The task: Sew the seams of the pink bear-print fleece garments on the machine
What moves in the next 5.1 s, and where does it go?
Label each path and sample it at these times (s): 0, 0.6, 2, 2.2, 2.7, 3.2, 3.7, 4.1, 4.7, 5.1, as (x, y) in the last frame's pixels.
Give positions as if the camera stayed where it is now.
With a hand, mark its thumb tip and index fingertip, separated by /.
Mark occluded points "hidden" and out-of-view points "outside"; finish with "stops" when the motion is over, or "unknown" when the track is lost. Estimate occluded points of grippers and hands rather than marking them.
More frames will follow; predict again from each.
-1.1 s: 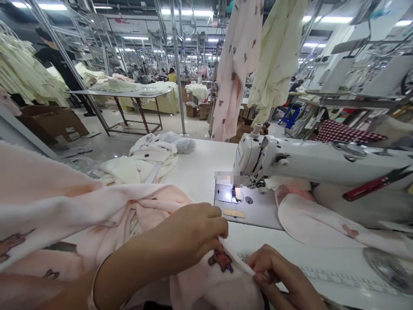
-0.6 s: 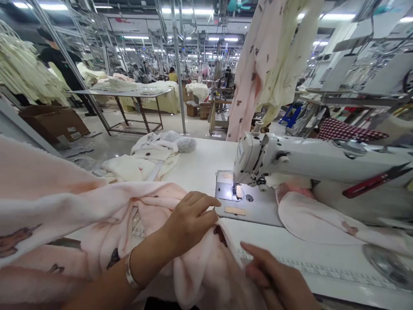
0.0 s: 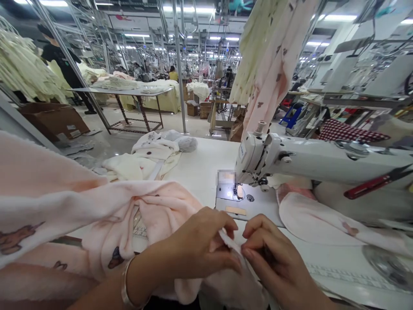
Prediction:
left hand: (238, 255)/(233, 236) (230, 277)/(232, 274) (230, 237)/(225, 212) (230, 238)/(224, 212) (228, 237)/(224, 210) (229, 236)/(223, 209) (228, 238)/(224, 211) (232, 241)/(228, 211) stops
right hand: (248, 248)/(247, 262) (271, 241)/(270, 249) (255, 242)/(244, 245) (251, 238)/(241, 239) (251, 243)/(241, 243) (251, 243)/(241, 242) (249, 241)/(240, 244) (250, 246)/(243, 254) (257, 247)/(248, 247) (257, 246)/(247, 246)

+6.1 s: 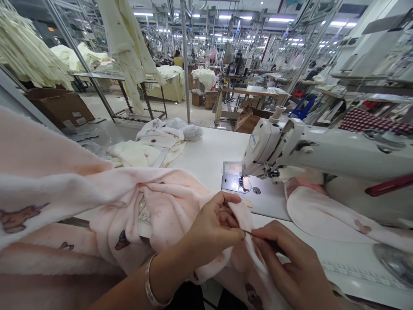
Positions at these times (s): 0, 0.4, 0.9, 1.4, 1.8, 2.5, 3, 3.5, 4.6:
pink bear-print fleece garment: (151, 220) (152, 218) (155, 216) (150, 211) (149, 216) (148, 218) stops
left hand: (245, 235)/(241, 203) (242, 243)/(240, 214) (231, 219)/(246, 215) (256, 232)/(248, 246) (251, 226)/(247, 243) (246, 220)/(238, 235) (246, 221)/(237, 236) (248, 237)/(248, 238) (223, 209)/(228, 216)
right hand: (261, 240)/(254, 239) (285, 243)/(277, 241) (253, 254)/(252, 243) (257, 255)/(256, 241) (260, 238)/(256, 242) (269, 233)/(264, 237) (285, 226)/(281, 232) (269, 229)/(265, 233) (312, 245)/(297, 257)

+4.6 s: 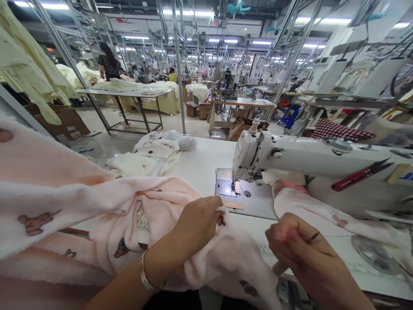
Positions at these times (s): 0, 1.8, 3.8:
pink bear-print fleece garment: (150, 222) (144, 228) (151, 205)
left hand: (214, 210)/(219, 216) (216, 213)/(223, 218) (204, 182)/(208, 188)
right hand: (280, 229)/(272, 242) (250, 283)/(248, 246) unknown

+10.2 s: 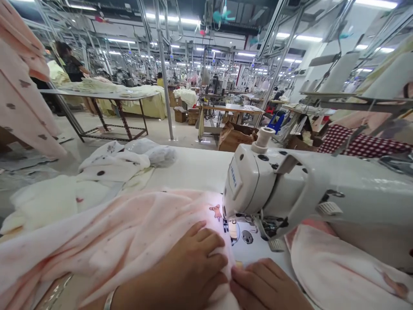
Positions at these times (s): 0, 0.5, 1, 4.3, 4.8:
pink bear-print fleece garment: (129, 241) (129, 237) (133, 229) outside hidden
left hand: (226, 277)/(226, 274) (225, 254)/(225, 253) (225, 243)/(226, 245) (204, 247)/(209, 259) (159, 256)/(162, 255)

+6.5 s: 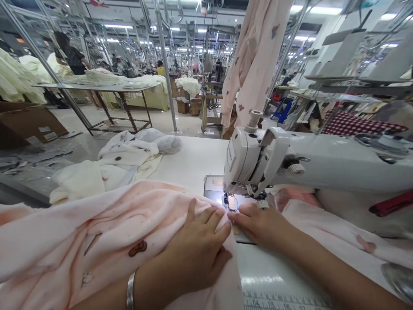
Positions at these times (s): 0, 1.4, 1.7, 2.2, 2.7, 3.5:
pink bear-print fleece garment: (126, 237) (147, 215) (136, 219) (141, 209) (147, 208) (145, 212)
left hand: (228, 252)/(234, 227) (222, 196)/(219, 202) (215, 198)/(218, 197) (216, 174)/(218, 175) (210, 221)/(214, 229) (218, 229)/(218, 228)
right hand: (243, 219)/(235, 219) (250, 203)/(248, 202) (230, 231)/(236, 230) (243, 212)/(238, 209) (236, 231)/(226, 230) (233, 231)/(226, 232)

